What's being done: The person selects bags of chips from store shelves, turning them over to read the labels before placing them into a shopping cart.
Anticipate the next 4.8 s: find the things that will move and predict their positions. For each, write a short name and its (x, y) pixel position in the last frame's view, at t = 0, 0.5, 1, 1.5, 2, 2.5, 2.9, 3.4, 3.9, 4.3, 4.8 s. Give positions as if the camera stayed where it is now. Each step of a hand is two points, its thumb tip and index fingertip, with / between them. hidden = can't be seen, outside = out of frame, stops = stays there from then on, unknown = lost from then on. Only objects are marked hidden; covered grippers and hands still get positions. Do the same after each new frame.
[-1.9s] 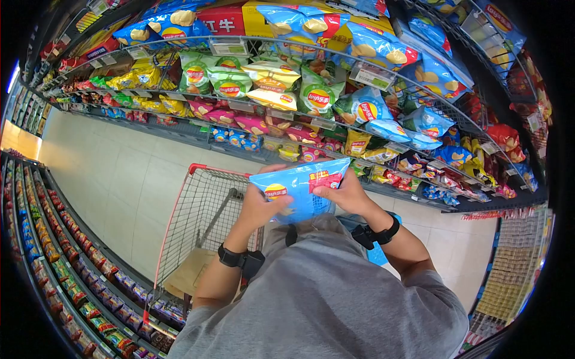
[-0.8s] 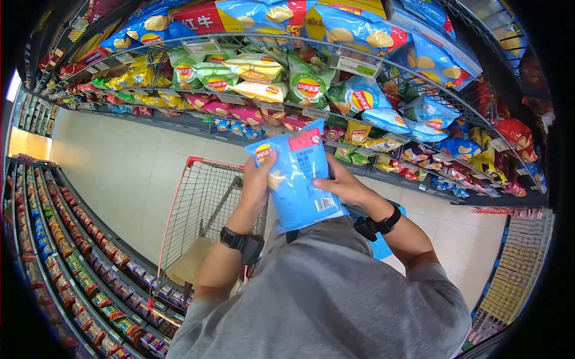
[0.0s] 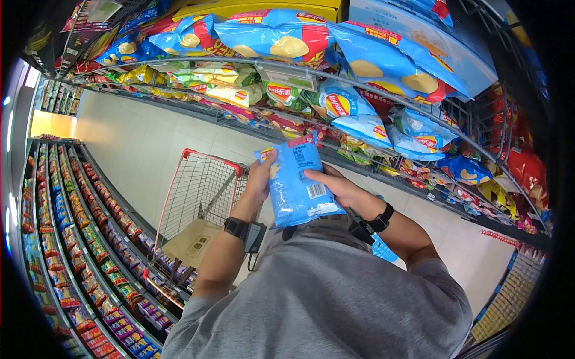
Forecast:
light blue Lay's lime chip bag: (297, 182) (288, 178) (226, 176) (228, 197) (232, 188) (222, 188) stops
light blue Lay's lime chip bag: (400, 65) (400, 65) (400, 65) (400, 65) (400, 65) (400, 65) (400, 65) (414, 66) (417, 156) (281, 205) (204, 189)
left hand: (274, 151)/(280, 154) (251, 155)/(261, 155) (198, 194)/(194, 184) (201, 203)/(205, 202) (218, 201)/(212, 197) (224, 192)/(221, 184) (268, 161)/(270, 152) (346, 111)/(361, 80) (372, 254)/(337, 85) (246, 215)/(239, 136) (167, 176)/(171, 165)
right hand: (306, 171)/(301, 169) (278, 173)/(279, 164) (197, 189)/(202, 172) (208, 198)/(213, 193) (70, 262)/(61, 236) outside/(114, 345) (382, 249)/(402, 212) (471, 104)/(477, 94) (482, 249)/(493, 238) (372, 213)/(368, 202) (201, 200)/(211, 159)

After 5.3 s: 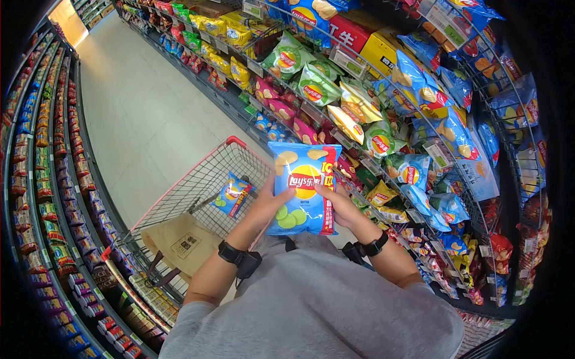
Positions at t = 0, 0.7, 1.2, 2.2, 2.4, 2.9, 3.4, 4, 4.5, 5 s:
light blue Lay's lime chip bag: (303, 188) (315, 188) (288, 175) (301, 190) (303, 196) (298, 192) (300, 190) (263, 182) (237, 206) (248, 205)
left hand: (292, 187)/(286, 173) (300, 189)/(294, 179) (293, 187)/(284, 170) (292, 185)/(285, 172) (297, 191)/(290, 175) (283, 173)/(279, 168) (289, 182)/(286, 178) (263, 196)/(248, 181) (228, 215)/(233, 210) (241, 213)/(235, 198)
right hand: (317, 186)/(310, 180) (323, 189)/(323, 182) (305, 204)/(306, 177) (316, 197)/(317, 178) (321, 192)/(322, 179) (308, 193)/(302, 189) (313, 182)/(302, 188) (264, 188)/(267, 179) (249, 206)/(248, 210) (287, 212)/(285, 214)

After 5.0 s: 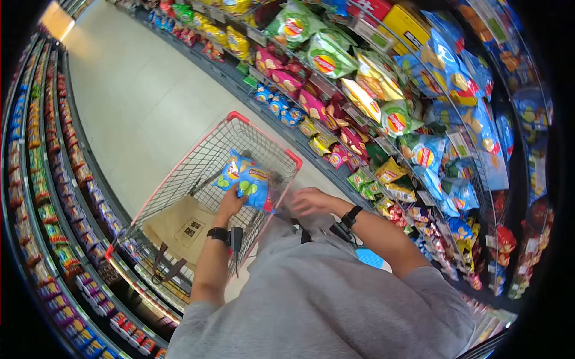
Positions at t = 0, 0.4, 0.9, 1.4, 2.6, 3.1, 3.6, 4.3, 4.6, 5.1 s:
light blue Lay's lime chip bag: (254, 187) (259, 186) hidden hidden hidden hidden (252, 201) stops
light blue Lay's lime chip bag: (482, 127) (482, 127) (482, 127) (483, 129) (483, 207) (390, 198) (309, 173) (315, 179) (323, 169) (304, 178)
left hand: (247, 197)/(239, 181) (252, 192)/(254, 182) (390, 150)/(396, 140) (478, 144)/(475, 113) (484, 233)/(491, 218) (405, 185)/(399, 173) (306, 183)/(293, 163) (312, 182)/(305, 168) (313, 187)/(303, 164) (297, 186)/(291, 169)
right hand: (297, 196)/(295, 197) (344, 198)/(340, 199) (411, 197)/(413, 189) (489, 184)/(501, 163) (481, 230)/(491, 214) (393, 228)/(387, 183) (330, 174)/(316, 164) (334, 177)/(321, 173) (331, 176)/(330, 163) (334, 170)/(337, 151)

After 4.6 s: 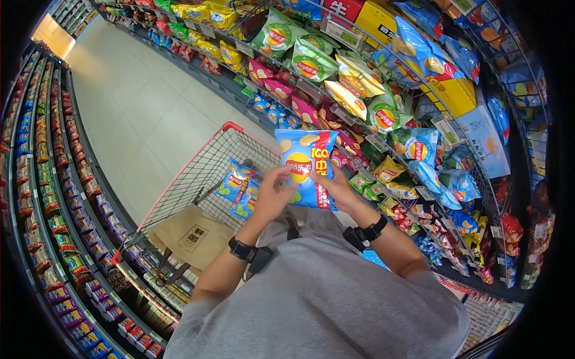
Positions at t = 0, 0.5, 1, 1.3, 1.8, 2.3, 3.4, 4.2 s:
light blue Lay's lime chip bag: (307, 169) (289, 177) (296, 179) (293, 178) (291, 182) (290, 185) (243, 194) (244, 190)
left hand: (297, 186)/(287, 164) (279, 185)/(276, 170) (289, 180)/(280, 163) (278, 165)/(278, 160) (275, 164)/(280, 166) (274, 168)/(278, 169) (232, 202)/(235, 196) (243, 205)/(230, 190)
right hand: (313, 174)/(314, 162) (313, 167)/(316, 149) (308, 171)/(310, 157) (304, 178)/(301, 165) (300, 178)/(293, 183) (299, 183)/(292, 188) (258, 189)/(259, 179) (305, 186)/(300, 186)

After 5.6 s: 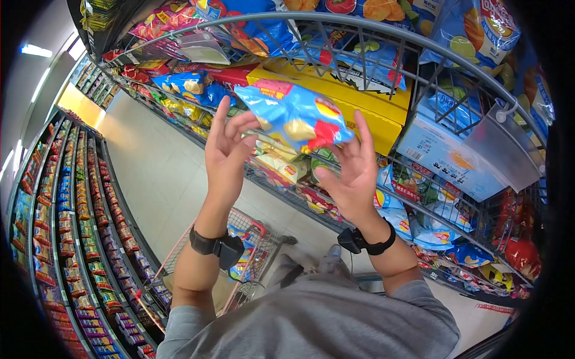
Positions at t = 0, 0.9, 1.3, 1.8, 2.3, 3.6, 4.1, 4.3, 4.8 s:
light blue Lay's lime chip bag: (295, 112) (188, 237) (213, 248) (274, 259) (321, 256) (323, 268) (312, 273) (308, 273) (297, 263)
left hand: (253, 139)/(234, 100) (186, 245)/(184, 215) (202, 238)/(206, 229) (263, 257)/(267, 246) (306, 255)/(302, 243) (313, 263)/(314, 253) (302, 262)/(306, 257) (298, 263)/(301, 259) (282, 268)/(277, 256)
right hand: (317, 169)/(350, 116) (200, 224)/(208, 214) (216, 245)/(227, 235) (280, 260)/(283, 256) (327, 260)/(328, 252) (336, 276)/(336, 261) (324, 276)/(316, 271) (319, 275)/(312, 271) (298, 270)/(305, 260)

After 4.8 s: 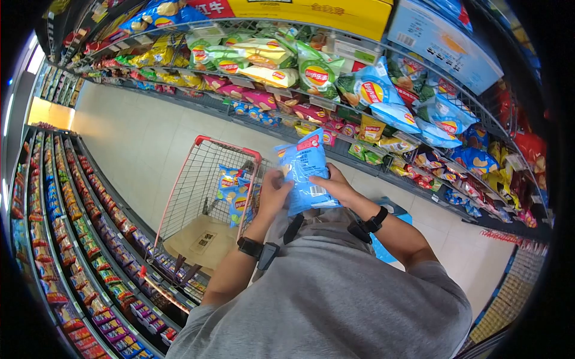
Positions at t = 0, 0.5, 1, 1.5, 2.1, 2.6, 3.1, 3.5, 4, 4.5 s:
light blue Lay's lime chip bag: (305, 173) (246, 188) (233, 196) (220, 181) (209, 159) stops
dark blue Lay's chip bag: (168, 13) (168, 13) (168, 13) (168, 13) (170, 13) (144, 48) (225, 134) (274, 154) (265, 136) (231, 129)
left hand: (291, 181)/(281, 171) (230, 186)/(235, 181) (216, 191)/(220, 189) (211, 176)/(207, 170) (146, 33)/(139, 25) (114, 78)/(110, 63) (200, 133)/(199, 110) (258, 132)/(251, 119) (45, 221)/(34, 179) (41, 206)/(32, 184)
right hand: (310, 178)/(313, 169) (255, 188)/(257, 171) (237, 197)/(240, 187) (208, 115)/(210, 108) (159, 17)/outside (133, 63)/(136, 26) (235, 127)/(236, 97) (281, 151)/(283, 131) (260, 130)/(268, 115) (219, 123)/(230, 109)

